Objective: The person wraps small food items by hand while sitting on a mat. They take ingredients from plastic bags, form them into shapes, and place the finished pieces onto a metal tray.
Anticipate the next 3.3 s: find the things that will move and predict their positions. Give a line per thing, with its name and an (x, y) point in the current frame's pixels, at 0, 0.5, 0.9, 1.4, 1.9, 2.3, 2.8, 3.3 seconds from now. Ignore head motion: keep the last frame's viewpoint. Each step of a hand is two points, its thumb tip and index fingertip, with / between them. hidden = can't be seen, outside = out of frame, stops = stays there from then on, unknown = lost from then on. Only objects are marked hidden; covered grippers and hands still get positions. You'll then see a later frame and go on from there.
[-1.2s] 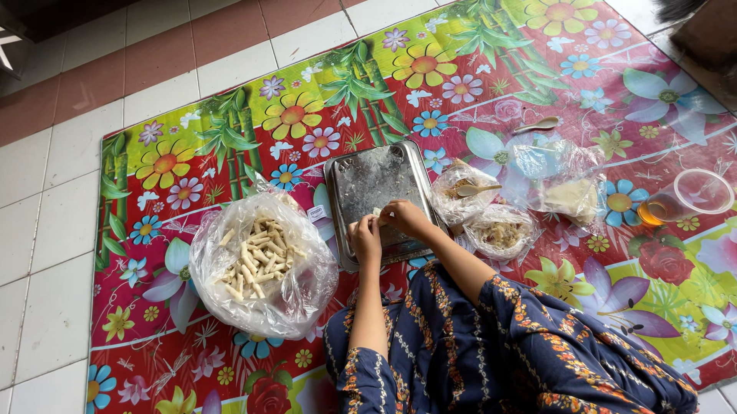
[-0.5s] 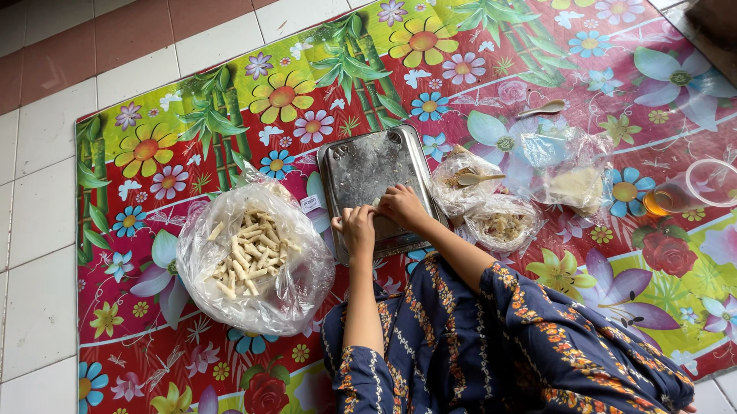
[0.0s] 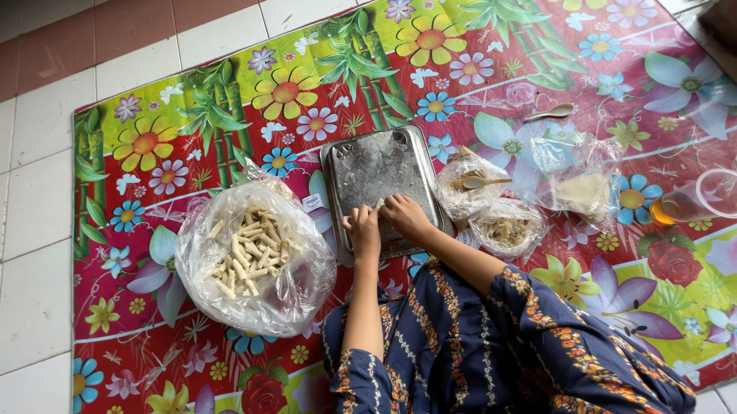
small rolled pastry wrapper: (378, 206) (378, 203) (377, 201) (379, 197) (381, 195) (371, 202) (367, 226) hidden
left hand: (375, 213)/(378, 206) (375, 209)/(376, 204) (376, 207)/(376, 201) (377, 205)/(378, 199) (378, 200)/(375, 191) (367, 202)/(370, 198) (361, 222)/(365, 220) (270, 266)/(268, 259)
right hand: (387, 215)/(384, 208) (386, 209)/(384, 205) (383, 207)/(382, 201) (385, 207)/(383, 200) (415, 193)/(401, 172) (411, 205)/(377, 199) (407, 237)/(374, 227) (492, 205)/(483, 193)

